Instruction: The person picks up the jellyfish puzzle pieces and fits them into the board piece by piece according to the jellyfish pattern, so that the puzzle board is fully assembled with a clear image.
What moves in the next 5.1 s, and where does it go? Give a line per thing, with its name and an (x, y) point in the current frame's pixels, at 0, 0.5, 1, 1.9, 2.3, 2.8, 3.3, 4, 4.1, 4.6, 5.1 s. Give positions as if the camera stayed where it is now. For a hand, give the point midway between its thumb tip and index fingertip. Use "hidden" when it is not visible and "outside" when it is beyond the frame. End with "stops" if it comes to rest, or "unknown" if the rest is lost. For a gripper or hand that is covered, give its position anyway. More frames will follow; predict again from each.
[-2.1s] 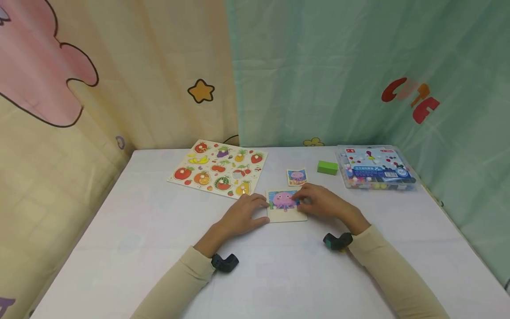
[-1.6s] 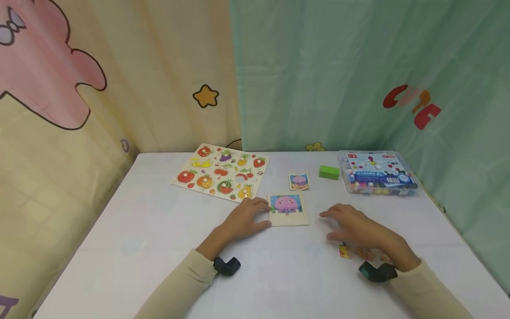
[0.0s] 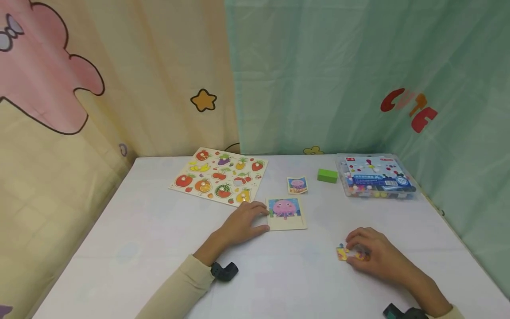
yellow jigsaw corner piece with blue tab: (343, 253) (310, 223) (277, 218) stops
right hand: (347, 258) (314, 228) (281, 222) (275, 222) stops

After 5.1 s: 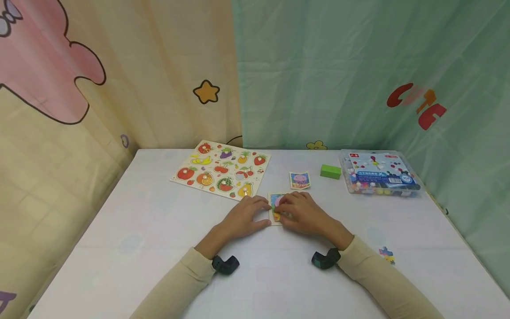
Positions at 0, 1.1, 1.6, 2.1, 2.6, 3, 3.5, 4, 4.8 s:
pink and orange jigsaw edge piece: hidden hidden hidden (365, 254) (365, 254) (364, 255) (340, 229) (288, 213) (286, 216)
right hand: (277, 217) (277, 217) (277, 214) (327, 216) (371, 258) (369, 260) (343, 233) (290, 216) (289, 218)

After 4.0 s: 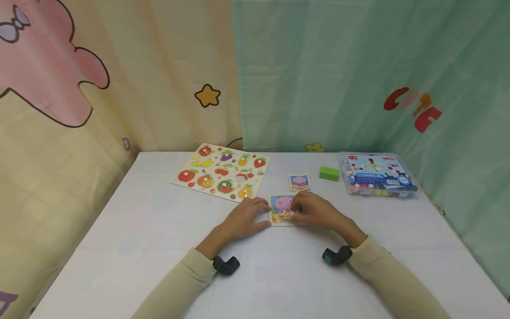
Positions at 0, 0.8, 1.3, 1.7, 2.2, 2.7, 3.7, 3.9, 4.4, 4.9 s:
right hand: (290, 217) (288, 219) (287, 219) (287, 221) (287, 221) (287, 221) (333, 222) (361, 236) (383, 253) (382, 255)

